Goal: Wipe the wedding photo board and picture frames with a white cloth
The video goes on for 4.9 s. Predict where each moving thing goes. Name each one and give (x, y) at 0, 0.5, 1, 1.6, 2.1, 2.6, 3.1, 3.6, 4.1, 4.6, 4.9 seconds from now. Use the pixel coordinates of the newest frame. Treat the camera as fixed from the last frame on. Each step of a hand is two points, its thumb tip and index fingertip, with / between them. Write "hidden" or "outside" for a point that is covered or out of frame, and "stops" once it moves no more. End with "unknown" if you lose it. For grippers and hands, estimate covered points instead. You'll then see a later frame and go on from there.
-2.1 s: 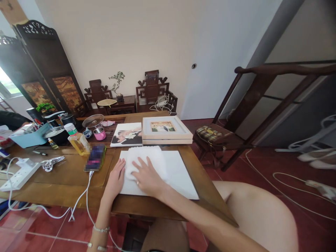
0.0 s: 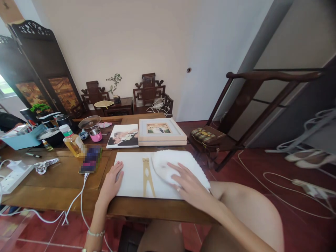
white cloth: (178, 170) (171, 165) (178, 183) (169, 158) (181, 177) (175, 165) (174, 163) (182, 185) (162, 158) (161, 189) (149, 159)
right hand: (175, 184)/(170, 186) (166, 177)/(163, 177) (177, 205)/(168, 206) (168, 171)/(161, 172) (182, 194)/(175, 196) (171, 177)/(168, 178) (170, 173)/(166, 173) (180, 204)/(174, 206) (153, 166)/(149, 166) (160, 214)/(150, 212) (142, 173)/(136, 170)

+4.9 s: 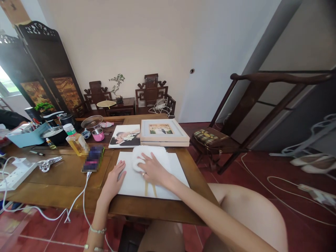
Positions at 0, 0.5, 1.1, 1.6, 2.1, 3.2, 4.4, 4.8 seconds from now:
white cloth: (151, 160) (150, 185) (138, 183) (137, 155) (163, 157) (178, 170) (183, 187) (178, 176)
left hand: (126, 172)/(128, 164) (125, 172)/(128, 164) (117, 164)/(121, 158) (125, 171)/(128, 163) (126, 172)/(128, 164) (126, 173)/(128, 165) (126, 173)/(130, 167) (127, 172)/(131, 166)
right hand: (144, 173)/(138, 170) (141, 208)/(136, 201) (132, 204)/(127, 201) (125, 164)/(126, 161) (157, 158)/(154, 157) (173, 182)/(169, 184) (180, 207)/(180, 214) (174, 192)/(179, 197)

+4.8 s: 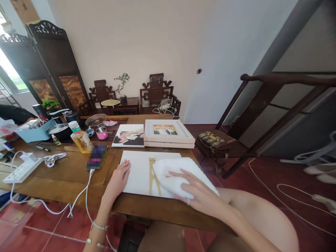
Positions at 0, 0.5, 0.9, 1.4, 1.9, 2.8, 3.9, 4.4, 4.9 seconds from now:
white cloth: (182, 178) (183, 179) (177, 169) (167, 191) (157, 159) (141, 174) (164, 155) (194, 194) (187, 180)
left hand: (130, 170)/(134, 165) (129, 169)/(132, 163) (129, 170)/(132, 164) (129, 170)/(132, 163) (129, 170)/(132, 163) (119, 162)/(124, 155) (130, 170)/(133, 164) stops
right hand: (177, 193)/(182, 198) (187, 198)/(178, 198) (169, 176)/(168, 179) (162, 213)/(153, 209) (148, 169)/(144, 168) (136, 192)/(130, 190) (151, 150)/(149, 151) (186, 206)/(184, 204) unknown

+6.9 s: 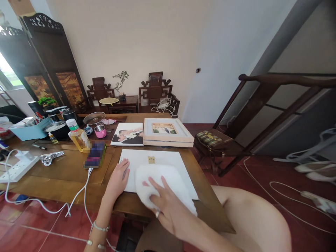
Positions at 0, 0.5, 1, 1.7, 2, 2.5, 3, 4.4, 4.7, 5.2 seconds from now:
white cloth: (163, 188) (154, 157) (159, 194) (143, 180) (154, 163) (140, 153) (182, 166) (178, 161) (179, 165) (183, 178)
left hand: (129, 170)/(132, 162) (129, 170)/(132, 163) (129, 170)/(132, 163) (119, 162)/(123, 155) (128, 168)/(131, 162) stops
right hand: (157, 209)/(147, 204) (148, 167)/(143, 167) (152, 219)/(142, 213) (137, 202)/(132, 201) (145, 173)/(146, 175) (130, 152)/(132, 154) (176, 176)/(173, 179) (185, 177)/(168, 176) (186, 182)/(168, 180) (193, 197)/(171, 194)

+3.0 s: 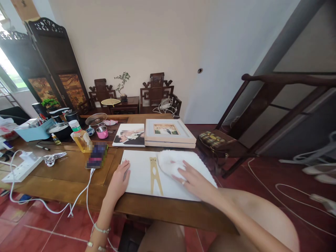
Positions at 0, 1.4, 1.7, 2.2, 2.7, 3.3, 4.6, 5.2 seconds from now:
white cloth: (184, 167) (179, 162) (181, 166) (185, 179) (173, 184) (158, 159) (156, 180) (145, 187)
right hand: (177, 177)/(175, 180) (187, 178)/(170, 177) (188, 183)/(170, 181) (195, 198)/(173, 195) (174, 204)/(156, 199) (158, 174)/(144, 169) (156, 200)/(143, 197) (138, 206)/(129, 204)

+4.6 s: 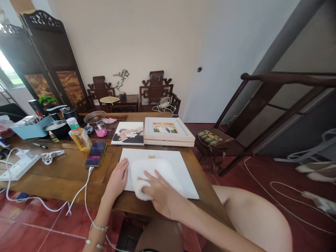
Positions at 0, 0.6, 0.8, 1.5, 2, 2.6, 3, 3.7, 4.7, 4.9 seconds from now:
white cloth: (155, 178) (144, 185) (155, 177) (141, 152) (182, 163) (181, 159) (188, 181) (179, 161) (168, 185) (166, 192)
left hand: (128, 169)/(132, 162) (121, 162)/(124, 153) (128, 166)/(131, 159) (128, 169)/(132, 162) (130, 167)/(132, 158) stops
right hand: (155, 198)/(142, 195) (137, 204)/(128, 202) (153, 195)/(141, 191) (139, 158)/(133, 157) (187, 179)/(173, 175) (185, 174)/(172, 169) (195, 203)/(179, 201) (182, 175)/(168, 172) (163, 205)/(151, 203) (168, 216)/(154, 215)

